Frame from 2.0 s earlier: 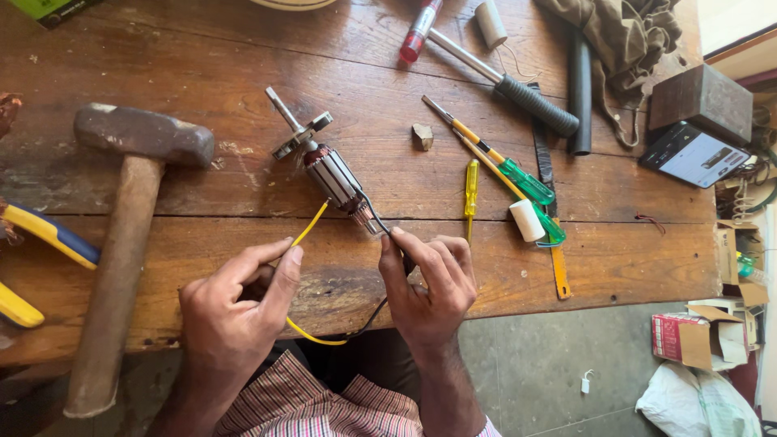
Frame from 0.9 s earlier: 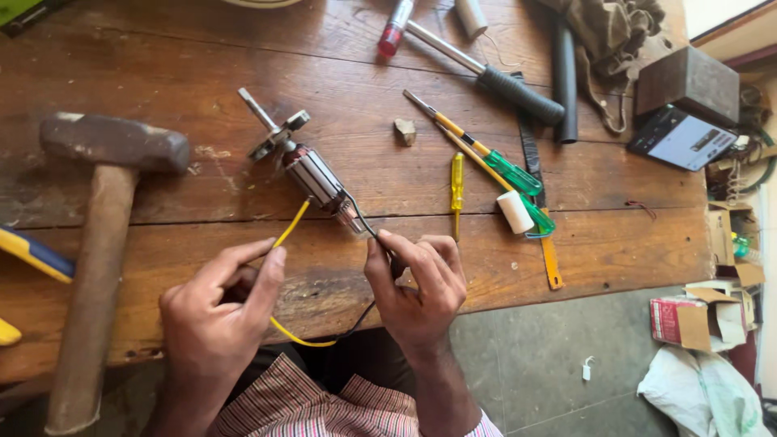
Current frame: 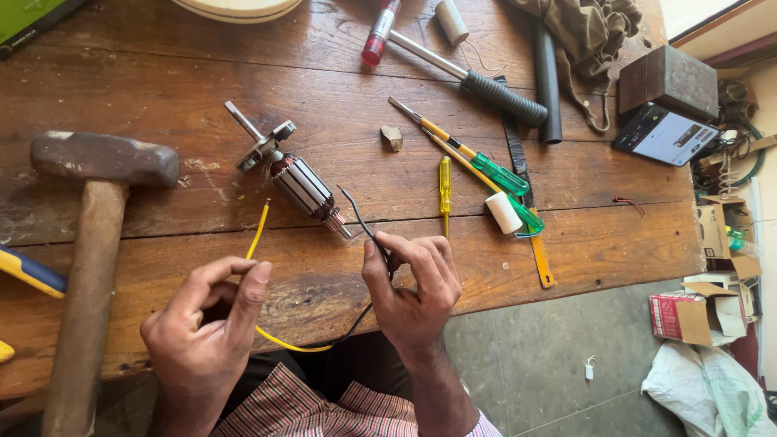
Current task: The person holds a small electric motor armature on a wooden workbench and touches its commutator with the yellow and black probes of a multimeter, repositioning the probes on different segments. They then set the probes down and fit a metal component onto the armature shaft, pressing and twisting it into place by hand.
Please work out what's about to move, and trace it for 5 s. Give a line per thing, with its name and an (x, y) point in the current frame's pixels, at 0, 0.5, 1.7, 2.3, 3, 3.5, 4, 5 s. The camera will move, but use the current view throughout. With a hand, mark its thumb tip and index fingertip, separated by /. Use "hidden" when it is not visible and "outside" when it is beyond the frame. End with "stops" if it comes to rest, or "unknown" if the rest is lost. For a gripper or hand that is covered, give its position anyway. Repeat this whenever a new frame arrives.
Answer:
yellow probe wire: (251, 250) (239, 251) (237, 244) (245, 249) (269, 245) (271, 240) (275, 241) (285, 240)
black probe wire: (373, 239) (372, 238) (373, 238) (372, 236) (365, 233) (368, 237) (368, 236) (357, 247)
left hand: (262, 272)/(247, 261) (255, 279)/(241, 261) (250, 274)/(234, 251) (256, 275)/(233, 250) (265, 267)/(258, 247) (267, 265)/(260, 245) (268, 269)/(264, 248) (278, 271)/(275, 248)
right hand: (370, 243)/(381, 235) (369, 244)/(380, 233) (371, 243)/(381, 233) (372, 244)/(381, 234) (371, 241)/(376, 232) (373, 244)/(378, 236) (372, 243)/(377, 235) (359, 253)/(364, 250)

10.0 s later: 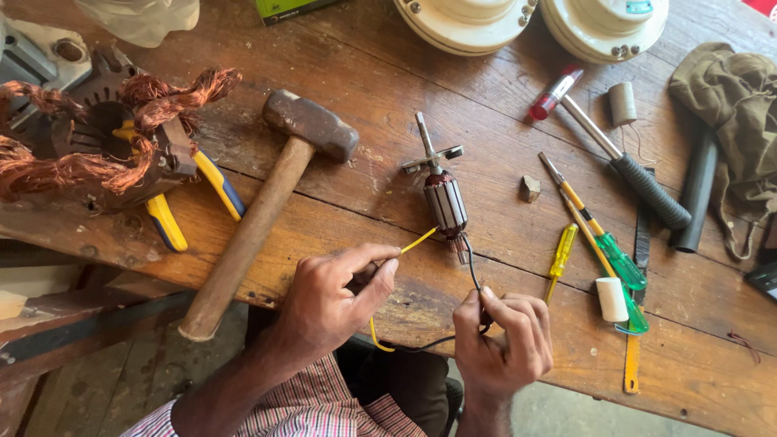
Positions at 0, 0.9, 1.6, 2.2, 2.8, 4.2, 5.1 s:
yellow probe wire: (406, 249) (406, 248) (406, 249) (406, 250) (407, 248) (408, 239) (386, 243)
black probe wire: (477, 285) (480, 292) (474, 294) (466, 290) (459, 287) (460, 296) (500, 291)
left hand: (394, 271)/(393, 254) (392, 270)/(394, 251) (392, 272)/(392, 253) (394, 273)/(394, 254) (395, 271)/(393, 250) (396, 261)/(398, 242) (377, 263)/(373, 249)
right hand: (478, 292)/(485, 292) (487, 302)/(492, 304) (473, 301)/(484, 303) (465, 297)/(472, 303) (458, 293)/(463, 299) (455, 302)/(461, 306) (493, 295)/(508, 296)

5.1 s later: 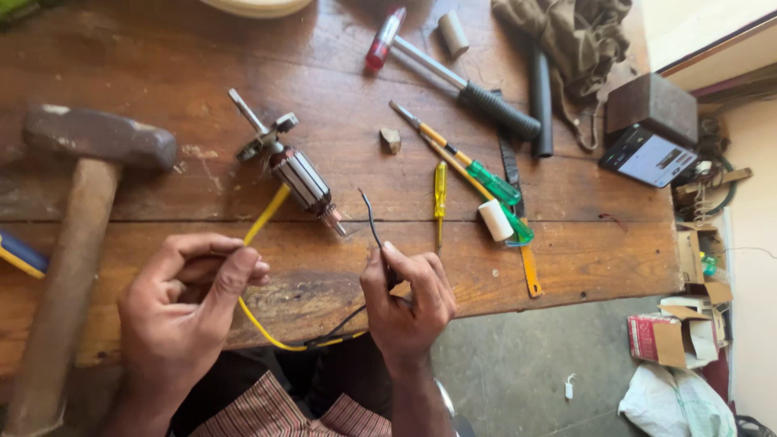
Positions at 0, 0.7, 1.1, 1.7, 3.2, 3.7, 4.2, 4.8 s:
yellow probe wire: (249, 238) (245, 224) (251, 222) (252, 222) (256, 222) (256, 222) (254, 221) (240, 208)
black probe wire: (380, 245) (384, 238) (379, 227) (348, 215) (345, 230) (328, 240) (341, 241) (325, 194)
left hand: (244, 262)/(238, 248) (240, 243)/(237, 223) (243, 240)/(241, 223) (249, 239)/(245, 228) (251, 242)/(247, 227) (253, 243)/(247, 226) (248, 240)/(246, 226) (237, 224)/(237, 216)
right hand: (377, 251)/(387, 247) (383, 247)/(394, 236) (381, 240)/(388, 227) (357, 222)/(356, 214) (351, 240)/(352, 233) (333, 251)/(333, 243) (348, 245)/(347, 246) (330, 205)/(330, 194)

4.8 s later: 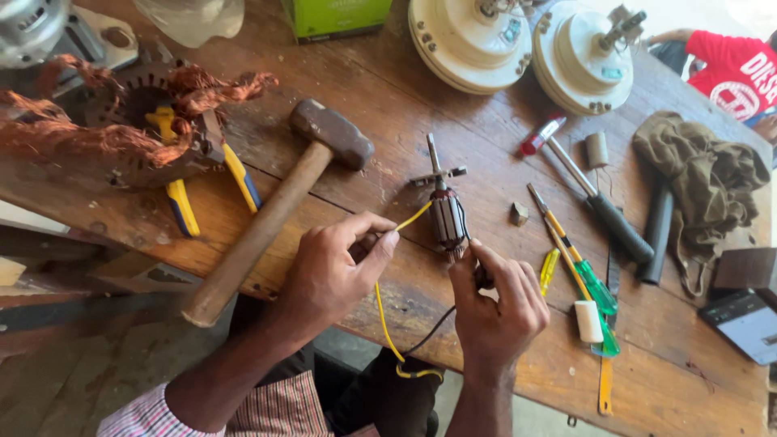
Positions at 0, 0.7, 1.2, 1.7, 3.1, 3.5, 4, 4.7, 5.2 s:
yellow probe wire: (399, 226) (395, 240) (390, 243) (392, 245) (397, 242) stops
black probe wire: (470, 242) (493, 283) (492, 289) (491, 293) (470, 275) (483, 282) (475, 271) (471, 277) (476, 282)
left hand: (395, 237)/(391, 231) (388, 251)/(388, 246) (382, 255)/(382, 242) (384, 257)/(382, 242) (391, 254)/(388, 243) stops
right hand: (468, 252)/(476, 244) (493, 296)/(507, 289) (488, 296)/(502, 293) (484, 293)/(506, 281) (465, 277)/(480, 272) (480, 285)/(492, 284) (473, 274)/(485, 271) (470, 284)/(483, 279) (475, 288)/(488, 285)

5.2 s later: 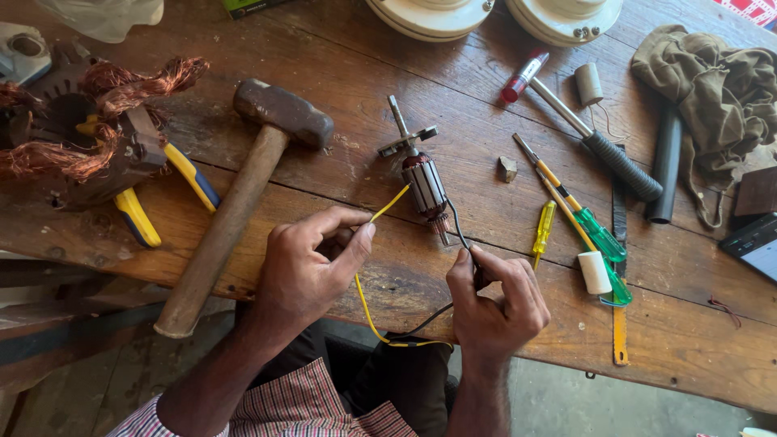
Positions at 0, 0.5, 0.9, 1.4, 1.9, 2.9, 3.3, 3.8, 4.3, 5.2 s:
yellow probe wire: (375, 216) (377, 217) (380, 220) (379, 222) (380, 221) (378, 221) (380, 221) (380, 220) (379, 220) (388, 231)
black probe wire: (466, 246) (465, 250) (479, 279) (473, 281) (467, 274) (458, 274) (450, 275) (452, 280) (478, 280) (474, 274)
left hand: (371, 232)/(368, 218) (371, 233)/(368, 221) (374, 236)/(371, 224) (373, 237)/(372, 222) (374, 236)/(373, 223) (374, 235)/(373, 222) (374, 236)/(372, 223) (375, 236)/(372, 224) (376, 236)/(372, 223) (379, 248)/(378, 233)
right hand: (466, 253)/(478, 248) (468, 255)/(477, 254) (482, 284)/(491, 284) (479, 287)/(486, 287) (470, 280)/(480, 279) (459, 281)/(469, 276) (449, 285)/(457, 280) (455, 290)/(461, 285) (478, 285)/(486, 289) (473, 280)/(482, 282)

